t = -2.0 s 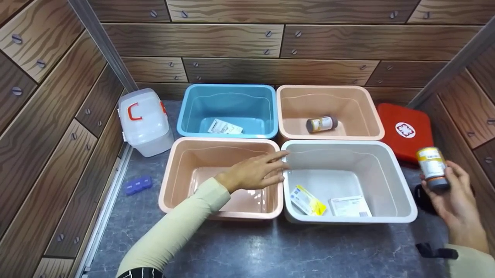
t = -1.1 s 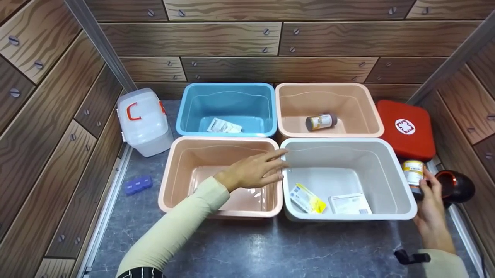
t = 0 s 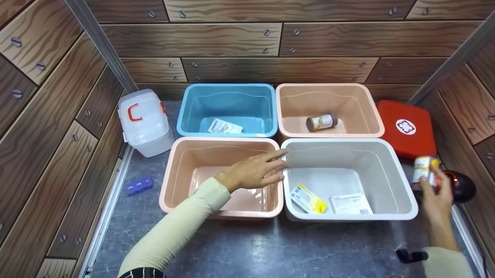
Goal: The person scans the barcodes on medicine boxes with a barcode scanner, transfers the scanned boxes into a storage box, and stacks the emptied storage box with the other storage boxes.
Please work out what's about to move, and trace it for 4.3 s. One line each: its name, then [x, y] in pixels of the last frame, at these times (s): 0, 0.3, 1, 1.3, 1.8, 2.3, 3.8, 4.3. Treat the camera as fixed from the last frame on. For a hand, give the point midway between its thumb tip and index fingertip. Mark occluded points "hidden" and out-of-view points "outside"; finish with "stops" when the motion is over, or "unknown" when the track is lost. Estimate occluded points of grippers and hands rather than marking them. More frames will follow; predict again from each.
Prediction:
medicine bottle with yellow-white label and gray cap: [425, 173] [438, 145] [353, 106] [323, 109] [305, 118] [297, 114] stops
yellow and white medicine box: [309, 200] [309, 200] [309, 200] [309, 200] [309, 200] [309, 200] [312, 198] [320, 158]
right hand: [428, 174] [442, 145] [358, 105] [330, 110] [321, 110] [319, 116] [307, 190] [328, 158]

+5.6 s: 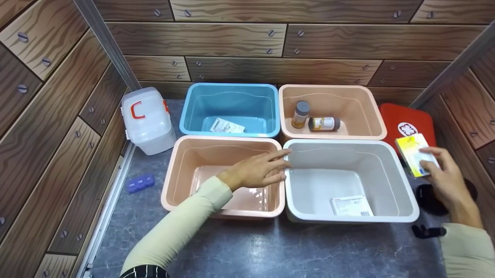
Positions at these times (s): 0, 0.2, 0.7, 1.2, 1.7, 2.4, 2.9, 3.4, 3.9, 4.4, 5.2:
yellow and white medicine box: [416, 155] [421, 164] [419, 176] [419, 181] [419, 183] [448, 138] [386, 94] [296, 93] [251, 106] [252, 113] [252, 113]
right hand: [421, 158] [425, 166] [423, 180] [422, 188] [422, 192] [447, 144] [390, 101] [305, 97] [259, 110] [265, 113] [334, 183]

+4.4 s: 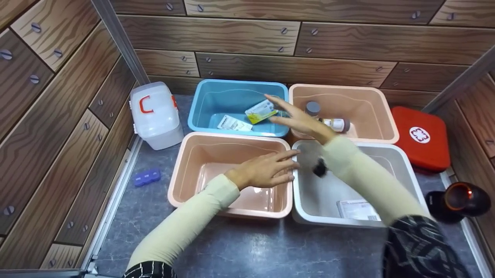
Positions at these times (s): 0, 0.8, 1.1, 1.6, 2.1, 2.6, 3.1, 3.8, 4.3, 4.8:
white and orange medicine box: [358, 212] [358, 212] [358, 212] [358, 213] [347, 187] [355, 158] [372, 149] [401, 148] [432, 151] [444, 171]
right hand: [275, 112] [342, 186] [357, 207] [353, 210] [346, 183] [361, 159] [377, 150] [399, 149] [437, 149] [450, 172]

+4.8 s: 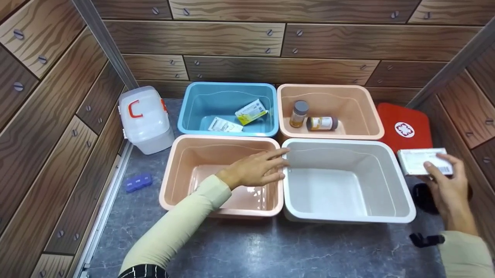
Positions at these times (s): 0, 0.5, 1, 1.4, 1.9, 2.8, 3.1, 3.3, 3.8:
white and orange medicine box: [425, 162] [418, 177] [417, 176] [436, 137] [373, 91] [258, 107] [245, 115] [250, 124] [250, 124]
right hand: [433, 163] [426, 180] [425, 177] [444, 141] [385, 94] [273, 107] [260, 119] [257, 122] [304, 135]

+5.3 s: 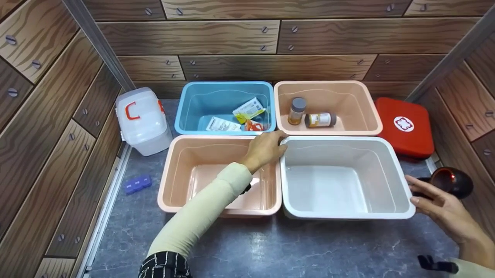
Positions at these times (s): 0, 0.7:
white plastic storage bin: [346, 178] [370, 152]
left hand: [293, 144] [297, 111]
right hand: [411, 190] [455, 169]

